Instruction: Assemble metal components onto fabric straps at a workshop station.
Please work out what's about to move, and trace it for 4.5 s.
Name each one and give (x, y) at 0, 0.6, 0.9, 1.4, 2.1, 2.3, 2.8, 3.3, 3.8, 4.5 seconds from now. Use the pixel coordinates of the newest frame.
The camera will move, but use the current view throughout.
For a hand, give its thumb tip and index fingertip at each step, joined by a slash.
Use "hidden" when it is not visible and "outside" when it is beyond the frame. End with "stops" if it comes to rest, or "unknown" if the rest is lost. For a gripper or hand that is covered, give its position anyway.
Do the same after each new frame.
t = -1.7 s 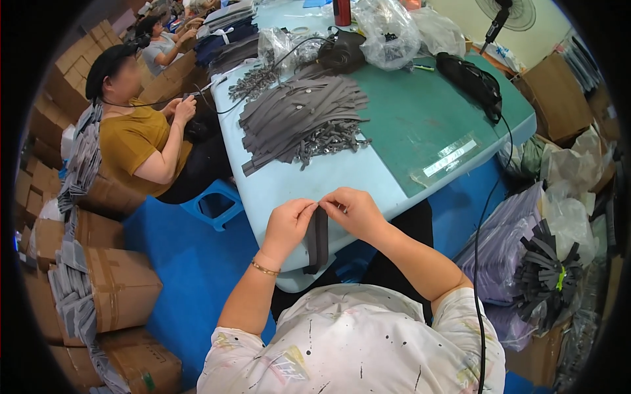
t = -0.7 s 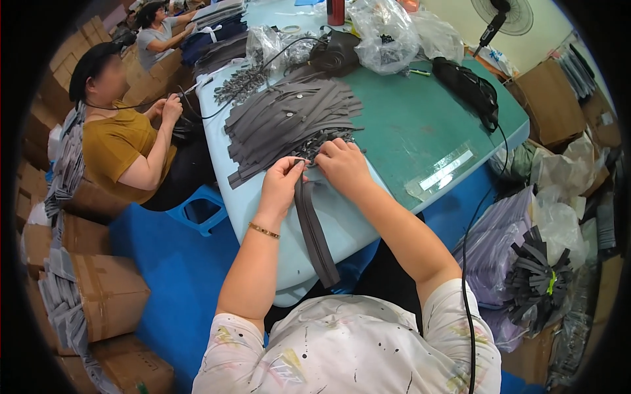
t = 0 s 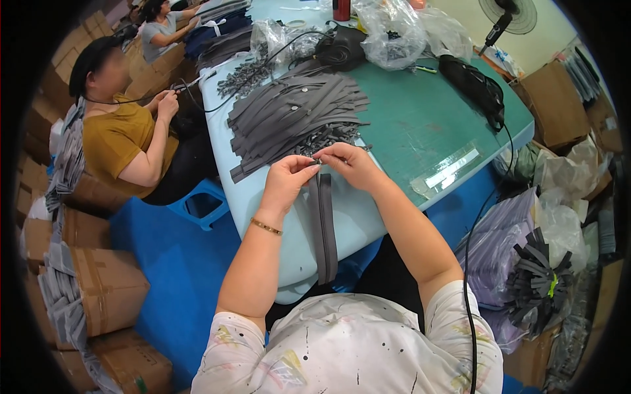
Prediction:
left hand: (317, 166)/(315, 163) (317, 173)/(308, 162) (318, 170)/(307, 151) (309, 160)/(308, 148) (309, 160)/(309, 149) (307, 160)/(307, 149) (309, 162)/(311, 153) (310, 164)/(313, 156) (308, 162)/(306, 156) (308, 166)/(308, 162)

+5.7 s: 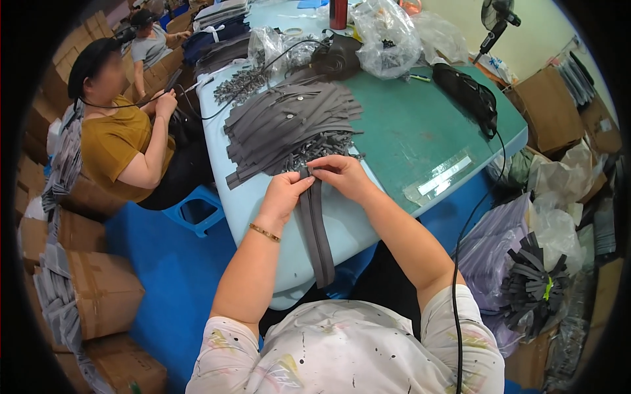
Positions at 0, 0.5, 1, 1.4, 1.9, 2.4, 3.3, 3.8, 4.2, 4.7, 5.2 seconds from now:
gray zipper strap: (314, 229) (314, 232) (314, 232) (311, 231) (306, 236) (304, 234) (317, 183) (300, 131) hidden hidden hidden
left hand: (313, 178)/(314, 184) (314, 178)/(313, 189) (313, 178)/(315, 184) (313, 177)/(321, 181) (310, 177)/(316, 184) (310, 177)/(317, 184) (322, 183)/(317, 190) (289, 126)/(273, 101) (192, 339)/(210, 327) unknown
right hand: (316, 173)/(310, 165) (315, 172)/(311, 166) (313, 177)/(313, 173) (316, 168)/(314, 164) (312, 174)/(312, 170) (311, 173)/(313, 168) (353, 125)/(350, 127) (340, 127)/(345, 111) (365, 173)/(363, 168) (357, 170)/(353, 167) (359, 166)/(355, 165)

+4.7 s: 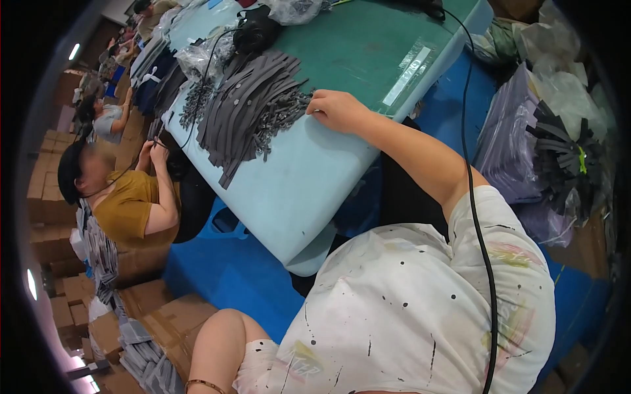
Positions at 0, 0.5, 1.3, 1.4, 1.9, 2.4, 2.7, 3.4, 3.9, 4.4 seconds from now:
gray zipper strap: hidden hidden hidden hidden (236, 131) (236, 131) (236, 131) (236, 131) (236, 131) (241, 119)
left hand: outside outside outside outside (246, 153)/(228, 148) (239, 178)/(220, 173) (246, 171)/(231, 167) (222, 170)/(220, 172) (241, 168)/(229, 164) (235, 162)/(234, 158)
right hand: (316, 114)/(311, 113) (316, 109)/(312, 110) (219, 125)/(207, 112) (238, 123)/(224, 109) (284, 75)/(283, 67) (284, 83)/(279, 79) (287, 77)/(284, 73) (280, 82)/(271, 78) (280, 87)/(277, 85) (281, 80)/(280, 79)

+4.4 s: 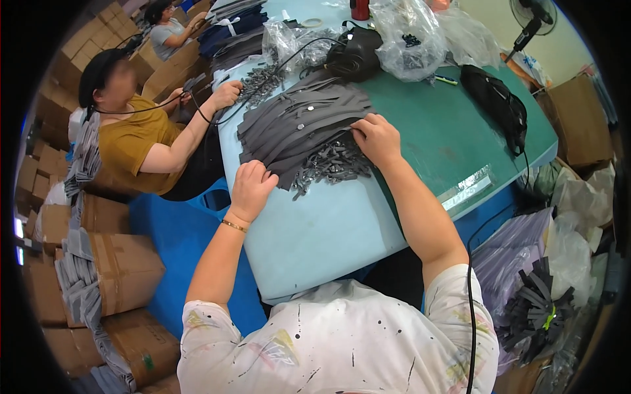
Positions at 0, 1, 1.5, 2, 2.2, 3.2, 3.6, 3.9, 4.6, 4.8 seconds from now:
gray zipper strap: (304, 151) (297, 160) (285, 177) (253, 190) (251, 194) (294, 122) hidden hidden hidden hidden
pile of gray zipper straps with sliders: (302, 124) (302, 124) (302, 124) (302, 124) (302, 124) (302, 124) (303, 123) (306, 124) (308, 116) (311, 113)
left hand: (271, 180)/(272, 176) (264, 191)/(255, 175) (242, 213)/(236, 211) (205, 225)/(204, 212) (216, 218)/(220, 207) (274, 157)/(267, 137) (291, 163)/(279, 124) (292, 150)/(293, 120) (304, 141)/(297, 98) (306, 144)/(299, 99)
right hand: (357, 129)/(357, 128) (351, 140)/(350, 136) (352, 141)/(349, 135) (353, 139)/(349, 122) (302, 202)/(282, 166) (340, 124)/(327, 109) (339, 139)/(327, 117) (335, 137)/(327, 115) (335, 131)/(326, 109) (339, 130)/(333, 107)

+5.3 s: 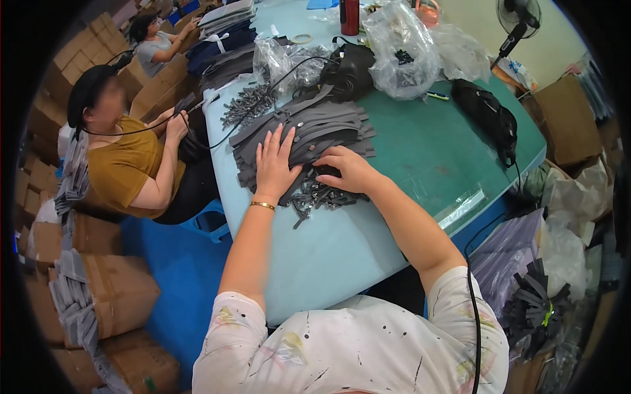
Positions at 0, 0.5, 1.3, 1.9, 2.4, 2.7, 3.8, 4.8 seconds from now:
pile of gray zipper straps with sliders: (302, 137) (303, 138) (299, 138) (293, 139) (294, 136) (295, 138) (311, 150) (368, 111)
heap of metal zipper sliders: (323, 191) (324, 205) (334, 203) stops
left hand: (299, 165)/(294, 129) (300, 163)/(294, 128) (299, 167)/(293, 129) (295, 178)/(272, 143) (292, 180)/(280, 133) (293, 177)/(278, 131) (313, 121)/(304, 122) (368, 82)/(371, 82)
right hand: (320, 180)/(319, 165) (327, 196)/(327, 176) (336, 163)/(327, 150) (350, 155)/(327, 114) (352, 161)/(338, 120) (338, 150)/(312, 108) (320, 156)/(309, 137) (383, 101)/(378, 87)

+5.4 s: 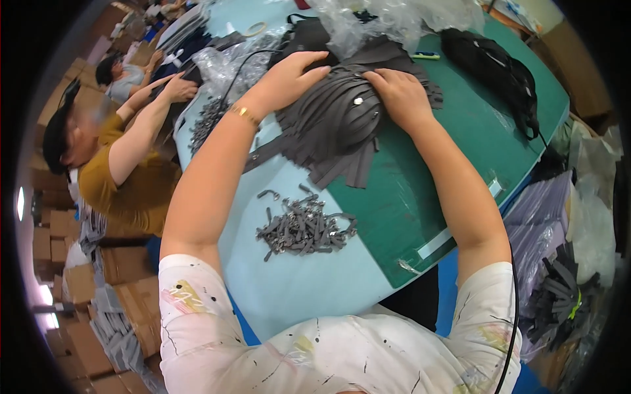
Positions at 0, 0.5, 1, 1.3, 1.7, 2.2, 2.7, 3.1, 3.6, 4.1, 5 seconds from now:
gray zipper strap: (271, 151) (271, 152) outside hidden hidden hidden hidden hidden hidden hidden hidden
pile of gray zipper straps with sliders: (343, 108) (339, 110) (357, 113) stops
heap of metal zipper sliders: (305, 227) (305, 227) (305, 227) (305, 227) (305, 227) (290, 231) (305, 254) (310, 259) (316, 249) (303, 254) (303, 254)
left hand: (324, 69)/(325, 57) (239, 169)/(238, 165) (251, 2)/(252, 3) (324, 115)/(321, 84) (295, 297)/(286, 280) (289, 211)/(280, 186) (306, 238)/(295, 214) (307, 241)/(297, 215) (303, 232)/(299, 210) (257, 219)/(245, 209) (248, 194)/(249, 194)
right hand: (383, 88)/(369, 74) (411, 125)/(396, 70) (430, 122)/(434, 97) (430, 118)/(433, 97) (410, 129)/(412, 120) (285, 241)/(284, 207) (300, 261)/(294, 220) (304, 235)/(300, 215) (346, 204)/(343, 193) (341, 204)/(337, 195) (337, 206)/(337, 201)

